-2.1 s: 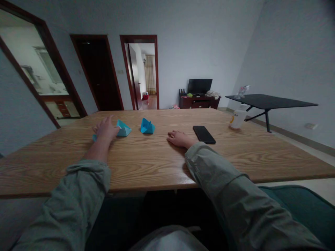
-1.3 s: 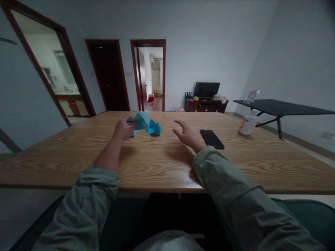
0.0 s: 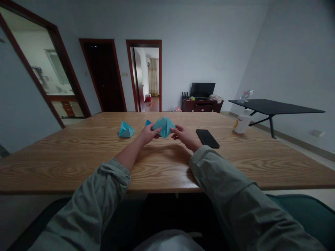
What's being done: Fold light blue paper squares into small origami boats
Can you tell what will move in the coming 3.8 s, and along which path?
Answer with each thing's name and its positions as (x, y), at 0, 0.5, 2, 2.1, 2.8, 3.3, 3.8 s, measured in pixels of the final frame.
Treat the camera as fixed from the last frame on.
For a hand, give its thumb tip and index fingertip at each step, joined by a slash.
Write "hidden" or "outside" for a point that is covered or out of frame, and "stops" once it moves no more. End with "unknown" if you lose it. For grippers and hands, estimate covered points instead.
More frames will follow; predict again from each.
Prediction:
left hand: (163, 128)/(161, 128) (164, 128)/(163, 133) (165, 131)/(165, 130) (166, 134)/(165, 128) (162, 132)/(161, 120) (163, 131)/(166, 120) (158, 129)/(160, 124)
right hand: (170, 129)/(169, 130) (169, 132)/(167, 132) (171, 128)/(169, 129) (172, 127)/(169, 129) (167, 133)/(165, 121) (170, 130)/(167, 121) (172, 133)/(166, 126)

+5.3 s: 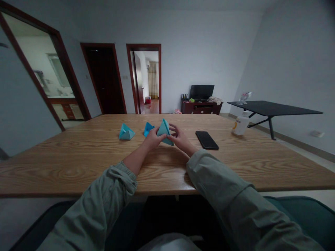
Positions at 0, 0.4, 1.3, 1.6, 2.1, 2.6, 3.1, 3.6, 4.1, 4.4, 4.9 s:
light blue origami paper: (165, 131) (166, 130) (167, 133) (168, 142) (168, 142) (169, 143) (166, 145) (167, 142) (167, 142) stops
left hand: (167, 134)/(166, 131) (163, 133)/(163, 131) (156, 132)/(162, 128) (156, 142)/(161, 139) (158, 143)/(163, 140) (157, 141)/(163, 139) (159, 148)/(160, 144) (159, 149)/(159, 140) (155, 145)/(157, 145) (155, 144)/(160, 141) (159, 137)/(153, 138)
right hand: (167, 136)/(168, 124) (168, 135)/(168, 131) (177, 132)/(177, 129) (180, 140)/(178, 136) (178, 142)/(178, 137) (180, 142)/(179, 139) (172, 149)/(171, 141) (174, 147)/(175, 143) (175, 149)/(177, 147) (176, 146)/(177, 144) (179, 138)/(181, 137)

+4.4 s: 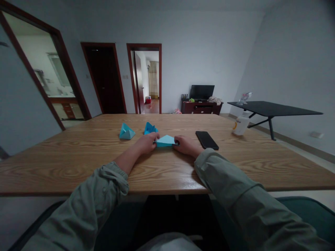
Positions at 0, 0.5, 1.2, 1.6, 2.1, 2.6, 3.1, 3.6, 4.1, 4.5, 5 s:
light blue origami paper: (166, 141) (168, 140) (165, 130) (167, 129) (166, 129) (166, 130) (166, 129) (166, 129) (167, 130) (164, 131) (164, 134)
left hand: (155, 144)/(159, 141) (158, 137)/(153, 138) (151, 125)/(149, 126) (155, 126)/(151, 124) (156, 129)/(152, 124) (158, 129)/(153, 121) (156, 128)/(153, 124) (156, 127)/(153, 127) (155, 126)/(151, 125) (161, 136)/(160, 132) (159, 132)/(157, 130)
right hand: (175, 146)/(176, 144) (179, 138)/(180, 137) (180, 129)/(181, 129) (180, 127)/(181, 129) (180, 126)/(180, 129) (175, 131)/(176, 128) (176, 129)/(174, 131) (176, 130)/(175, 130) (172, 138)/(171, 133) (173, 134)/(172, 136) (175, 130)/(175, 136)

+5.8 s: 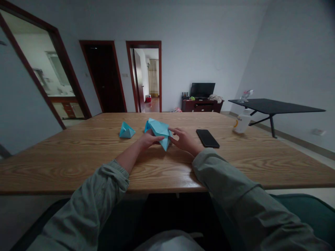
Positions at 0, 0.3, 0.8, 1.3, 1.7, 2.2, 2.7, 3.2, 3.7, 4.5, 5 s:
light blue origami paper: (161, 132) (163, 136) (168, 135) (171, 136) (170, 133) (168, 120) (167, 122) (170, 126) (168, 121) (163, 152) (164, 153)
left hand: (165, 137)/(164, 130) (164, 137)/(162, 130) (161, 133)/(154, 119) (170, 139)/(169, 125) (163, 131)/(163, 125) (165, 125)/(163, 127) (157, 122)/(156, 126) (159, 124)/(159, 125) (147, 119)/(147, 121) (143, 143)/(139, 143) (144, 140)/(140, 139)
right hand: (170, 138)/(167, 129) (172, 135)/(169, 133) (174, 129)/(175, 135) (173, 128)/(172, 132) (174, 126)/(173, 129) (167, 133)/(162, 130) (174, 126)/(177, 114) (182, 121)/(182, 120) (193, 117)/(192, 122) (183, 146)/(186, 147) (184, 146)/(188, 148)

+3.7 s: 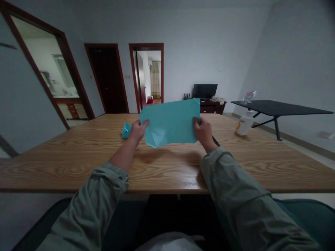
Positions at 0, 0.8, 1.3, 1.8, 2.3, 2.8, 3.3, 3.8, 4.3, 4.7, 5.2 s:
light blue origami paper: (171, 123) (165, 153) (166, 154) (165, 156) (164, 155) (168, 156) (168, 156) (169, 155) (168, 155) (164, 154) (165, 157)
left hand: (150, 121)/(149, 122) (145, 143)/(141, 144) (146, 141)/(143, 140) (152, 140)/(149, 138) (150, 141)/(145, 140) (147, 142)/(143, 141) (142, 166)/(147, 158) (155, 168)/(154, 170) (146, 171)/(146, 174) (136, 172)/(135, 177) (190, 126)/(189, 124)
right hand: (195, 118)/(193, 124) (185, 147)/(188, 148) (186, 148)/(190, 149) (163, 126)/(166, 126) (166, 137)/(171, 141) (170, 139)/(177, 141) (169, 139)/(176, 141) (170, 139)/(176, 141) (172, 138)/(176, 141) (167, 138)/(172, 140) (166, 138)/(169, 137)

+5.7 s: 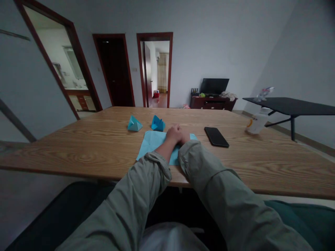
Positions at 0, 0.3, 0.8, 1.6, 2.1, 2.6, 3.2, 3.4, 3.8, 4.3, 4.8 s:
left hand: (180, 127)/(180, 127) (170, 135)/(168, 132) (168, 136)/(160, 130) (161, 133)/(150, 128) (161, 133)/(150, 128) (160, 133)/(150, 128) (160, 133)/(150, 128) (157, 132)/(151, 126) (163, 137)/(160, 132) (161, 137)/(154, 130) (165, 137)/(161, 131)

